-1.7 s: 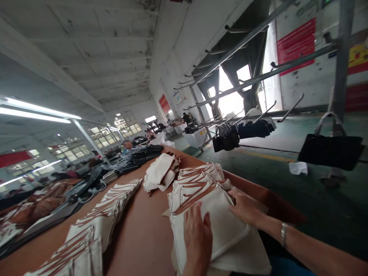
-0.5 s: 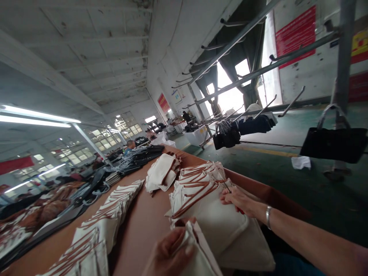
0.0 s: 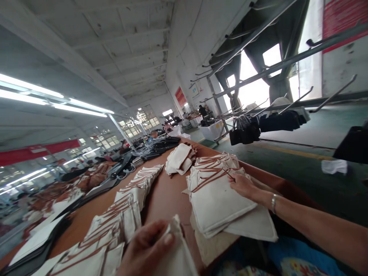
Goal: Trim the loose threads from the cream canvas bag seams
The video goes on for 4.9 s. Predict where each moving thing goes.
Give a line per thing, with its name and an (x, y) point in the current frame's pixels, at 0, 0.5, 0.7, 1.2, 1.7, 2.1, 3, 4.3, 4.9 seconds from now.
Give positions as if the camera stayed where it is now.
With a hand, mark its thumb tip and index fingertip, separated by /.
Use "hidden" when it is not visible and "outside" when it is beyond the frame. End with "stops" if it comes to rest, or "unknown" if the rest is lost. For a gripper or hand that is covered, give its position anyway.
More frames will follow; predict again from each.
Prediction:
cream canvas bag with brown trim: (222, 233) outside outside outside outside (229, 274) (235, 269) (254, 271) (255, 270)
red-handled thread snips: (231, 179) (247, 239) (243, 242) (230, 227) (227, 230) (227, 225) (253, 254) (273, 248) (279, 267)
right hand: (223, 184)/(222, 181) (239, 271)/(231, 256) (232, 268)/(234, 267) (225, 251)/(225, 250) (227, 270)/(223, 252) (225, 256)/(223, 249) (257, 261)/outside (257, 236)/(259, 251) (271, 266)/outside

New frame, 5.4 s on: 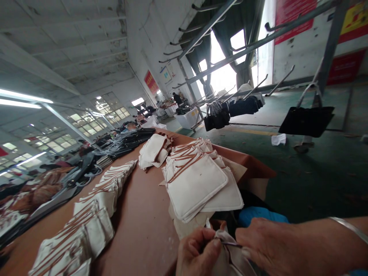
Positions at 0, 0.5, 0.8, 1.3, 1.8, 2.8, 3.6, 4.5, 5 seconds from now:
cream canvas bag with brown trim: (227, 259) (212, 260) (211, 257) (208, 265) outside (219, 273) (216, 268) outside (224, 264)
red-handled thread snips: (239, 246) (204, 211) (202, 210) (207, 228) (209, 228) (214, 226) (220, 208) (209, 210) (220, 214)
left hand: (218, 239)/(219, 243) (204, 235)/(205, 238) (197, 234)/(197, 242) (195, 240)/(196, 252) (206, 254)/(211, 265) outside outside outside (221, 265)/(208, 251)
right hand: outside (210, 254)/(202, 228) (204, 234)/(201, 231) (203, 241)/(202, 245) (216, 261)/(209, 260) (212, 269)/(217, 264) (215, 235)/(218, 233) (212, 235)/(203, 228) (223, 248)/(220, 238)

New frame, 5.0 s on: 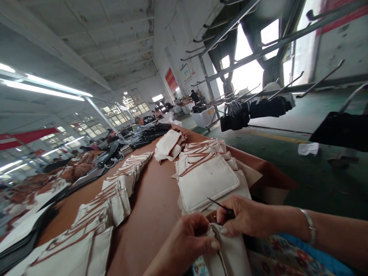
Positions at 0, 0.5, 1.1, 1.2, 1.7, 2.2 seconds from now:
cream canvas bag with brown trim: (225, 251) (226, 241) (228, 241) (228, 243) (226, 250) (223, 256)
red-handled thread snips: (227, 209) (229, 206) (228, 200) (228, 201) (231, 212) (245, 258)
left hand: (223, 250)/(212, 238) (217, 229)/(215, 232) (216, 219)/(214, 223) (215, 221)/(213, 227) (211, 222)/(207, 227) (216, 230)/(217, 243)
right hand: (226, 239)/(224, 230) (227, 229)/(224, 225) (221, 219)/(219, 217) (221, 220)/(219, 218) (221, 230)/(219, 228) (226, 244)/(228, 247)

